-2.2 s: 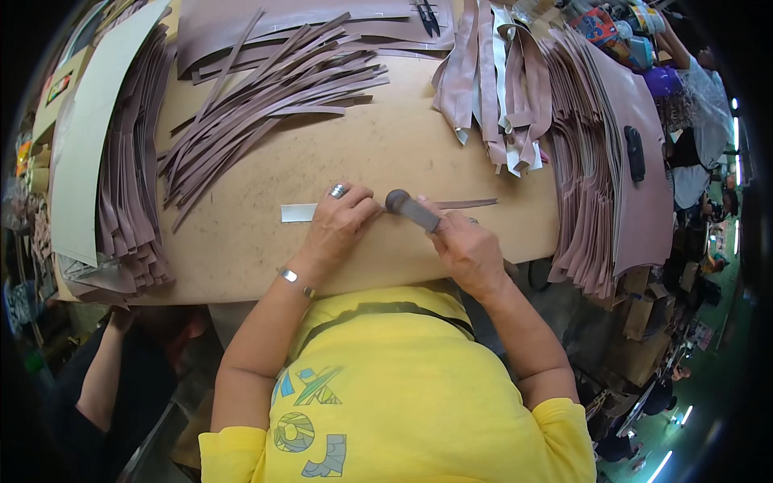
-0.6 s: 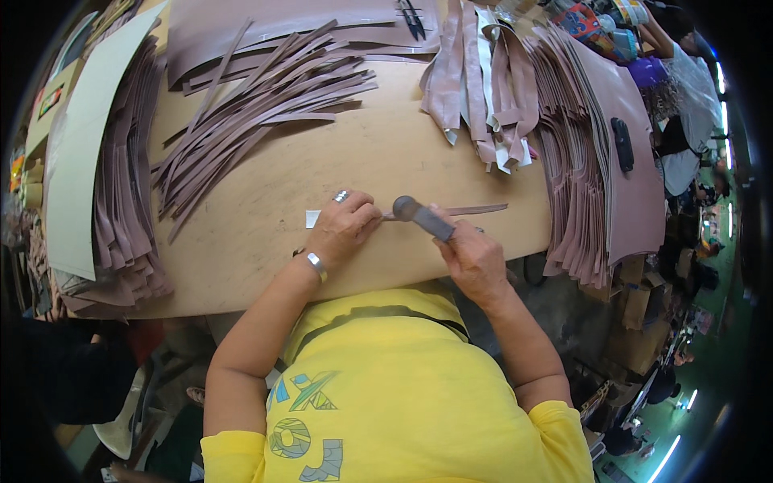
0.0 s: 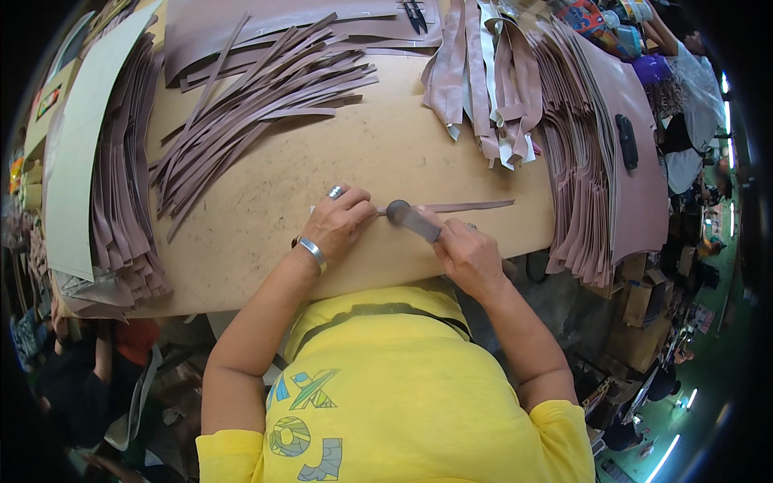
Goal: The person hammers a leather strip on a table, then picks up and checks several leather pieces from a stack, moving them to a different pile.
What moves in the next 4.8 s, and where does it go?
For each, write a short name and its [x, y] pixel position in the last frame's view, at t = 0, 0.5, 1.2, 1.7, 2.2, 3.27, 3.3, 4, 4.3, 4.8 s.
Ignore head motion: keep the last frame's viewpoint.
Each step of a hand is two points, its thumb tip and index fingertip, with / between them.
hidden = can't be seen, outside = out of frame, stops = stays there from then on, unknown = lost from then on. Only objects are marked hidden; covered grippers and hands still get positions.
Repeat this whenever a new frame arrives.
metal hammer with wooden handle: [422, 225] [419, 218] [400, 224] [390, 223] [383, 218] [350, 225] [346, 227] [323, 229] [362, 205] [473, 215]
pink leather strip with white backing: [382, 213] [380, 214] [367, 213] [359, 216] [355, 214] [426, 205] [428, 205] [411, 206] stops
left hand: [365, 216]/[369, 215] [360, 218]/[361, 213] [355, 215]/[354, 212] [346, 218]/[343, 214] [337, 218]/[334, 213] [320, 220]/[317, 214] [320, 220]/[317, 214] [287, 214]/[290, 205] [309, 278]/[329, 256] outside
right hand: [438, 239]/[421, 208] [442, 234]/[422, 201] [423, 233]/[401, 203] [418, 231]/[393, 202] [416, 225]/[387, 197] [394, 227]/[360, 201] [392, 228]/[357, 201] [362, 231]/[331, 204] [369, 230]/[360, 192] [458, 235]/[455, 205]

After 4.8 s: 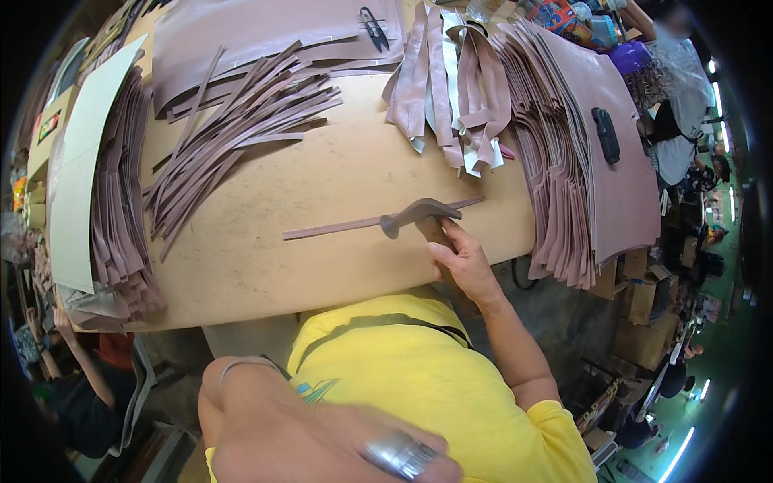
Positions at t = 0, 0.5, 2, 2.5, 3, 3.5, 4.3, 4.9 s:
metal hammer with wooden handle: [430, 226] [486, 233] [495, 210] stops
pink leather strip with white backing: [377, 221] [384, 218] [182, 143] stops
pink leather strip with white backing: hidden hidden [417, 88] [400, 96] [386, 109] [387, 120] [279, 202] [247, 204]
pink leather strip with white backing: hidden hidden hidden hidden [468, 133] [493, 80] [424, 49] [424, 49]
left hand: outside [378, 225]/[373, 218] [431, 90]/[412, 75] [416, 102]/[416, 87] [388, 120]/[393, 105] [279, 121]/[317, 106] [123, 176]/[158, 175] [233, 198]/[258, 174]
right hand: [428, 247]/[425, 217] [473, 248]/[467, 221] [425, 124]/[423, 118] [450, 101]/[441, 92] [415, 123]/[413, 118] [533, 69]/[534, 71] [384, 128]/[380, 93] [319, 259]/[298, 230]

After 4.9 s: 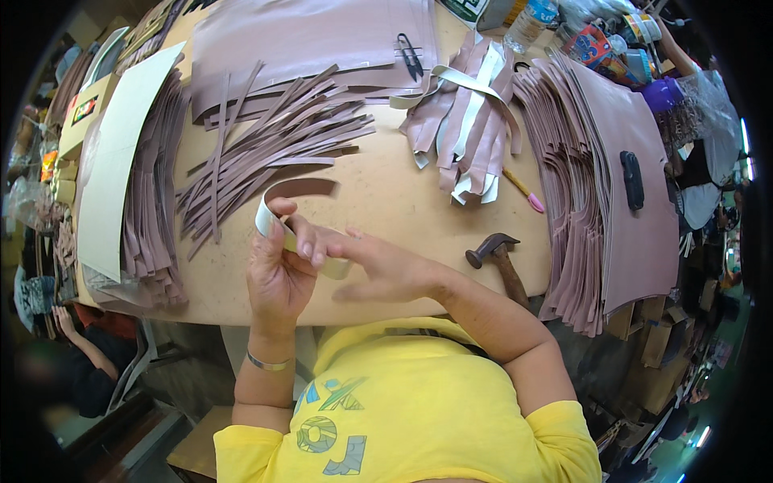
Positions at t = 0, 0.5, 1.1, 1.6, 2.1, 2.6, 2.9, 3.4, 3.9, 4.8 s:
metal hammer with wooden handle: [504, 263] [504, 263] [504, 263] [504, 249] [505, 265] [520, 264] [521, 262] [515, 256] [502, 249] [499, 250]
pink leather strip with white backing: [275, 227] [331, 250] [336, 242] [341, 250] [348, 246] [352, 244] stops
left hand: [263, 222]/[287, 202] [226, 241]/[194, 227] [403, 249]/[405, 244] [426, 248]/[430, 240] [437, 247]/[442, 238] [441, 250]/[446, 232] [439, 251]/[446, 232] [442, 246]/[446, 240] stops
right hand: [339, 284]/[322, 254] [416, 248]/[412, 237] [428, 244]/[424, 232] [470, 248]/[478, 225] [500, 284]/[511, 270] [503, 282]/[517, 255] [501, 281]/[515, 252] [499, 277]/[506, 244] [494, 270]/[489, 238] [492, 269]/[490, 238]

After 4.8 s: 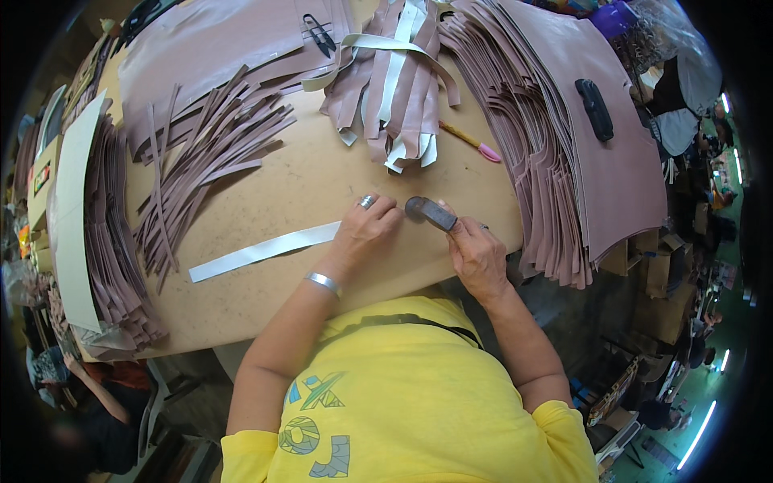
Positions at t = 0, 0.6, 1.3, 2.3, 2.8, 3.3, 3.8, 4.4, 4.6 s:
metal hammer with wooden handle: [438, 216] [437, 213] [430, 215] [405, 226] [422, 218] [425, 222] [425, 219] [410, 229] [411, 225]
left hand: [397, 222]/[399, 214] [389, 224]/[389, 217] [377, 225]/[376, 221] [355, 230]/[355, 228] [365, 229]/[363, 230] [373, 234]/[380, 223] [368, 232]/[365, 226] [365, 233]/[364, 228] [352, 236]/[351, 231]
right hand: [454, 235]/[442, 203] [452, 233]/[439, 205] [443, 236]/[431, 201] [427, 240]/[400, 211] [438, 237]/[423, 206] [436, 246]/[425, 213] [434, 243]/[426, 207] [428, 246]/[414, 219] [426, 244]/[405, 211]

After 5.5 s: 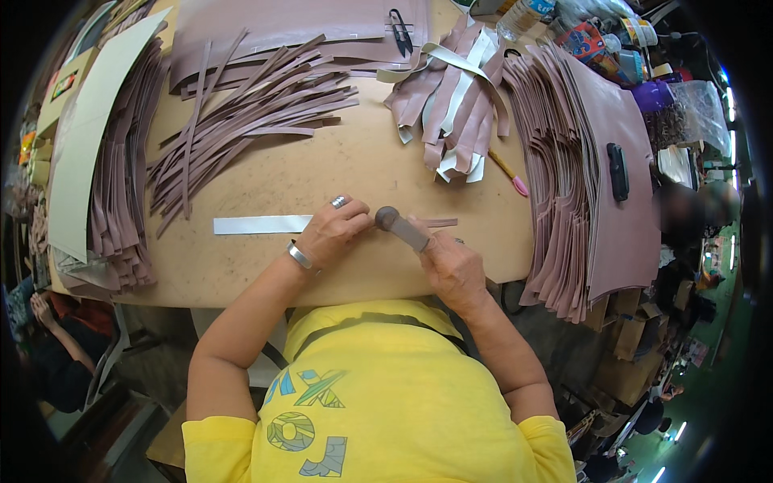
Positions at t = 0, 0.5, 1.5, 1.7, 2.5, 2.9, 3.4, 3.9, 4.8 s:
metal hammer with wooden handle: [409, 233] [440, 238] [412, 239] [416, 234] [438, 240] [431, 243] [417, 243] [416, 236] [396, 240]
pink leather strip with white backing: [307, 223] [324, 229] [373, 228] [371, 229] [397, 232] [390, 232] [379, 234] [376, 232] [359, 233]
left hand: [369, 229]/[369, 224] [386, 236]/[386, 230] [367, 234]/[369, 228] [356, 232]/[358, 227] [388, 238]/[388, 231] [378, 239]/[381, 233] [368, 237]/[367, 235] [361, 239]/[361, 233] [349, 238]/[346, 235]
right hand: [424, 249]/[415, 218] [451, 258]/[444, 223] [426, 254]/[413, 223] [429, 252]/[416, 219] [448, 258]/[441, 224] [443, 257]/[434, 225] [431, 257]/[422, 225] [431, 256]/[417, 224] [412, 254]/[398, 224]

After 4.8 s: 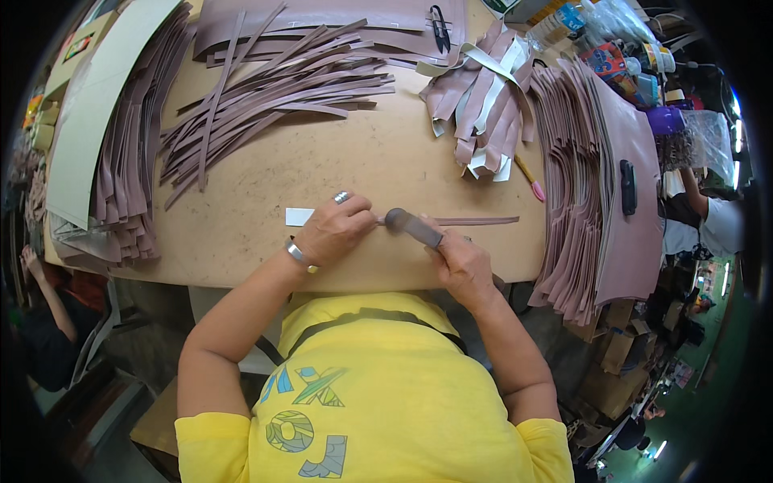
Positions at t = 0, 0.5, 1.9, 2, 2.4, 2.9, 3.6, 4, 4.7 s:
metal hammer with wooden handle: [420, 231] [407, 227] [377, 229] [381, 226] [372, 227] [366, 225] [347, 230] [333, 227] [309, 223]
pink leather strip with white backing: [382, 221] [371, 222] [340, 221] [343, 221] [334, 221] [324, 220] [395, 220] [385, 221] [384, 221]
left hand: [370, 225]/[368, 222] [362, 226]/[362, 220] [332, 224]/[331, 218] [332, 226]/[331, 220] [320, 226]/[319, 219] [313, 226]/[311, 219] [304, 224]/[302, 219] [295, 225]/[293, 217] [269, 203]/[271, 196]
right hand: [433, 246]/[424, 215] [424, 248]/[408, 213] [400, 244]/[375, 212] [401, 244]/[377, 211] [396, 245]/[368, 209] [386, 242]/[362, 209] [370, 243]/[342, 213] [350, 242]/[326, 208] [334, 240]/[303, 207]

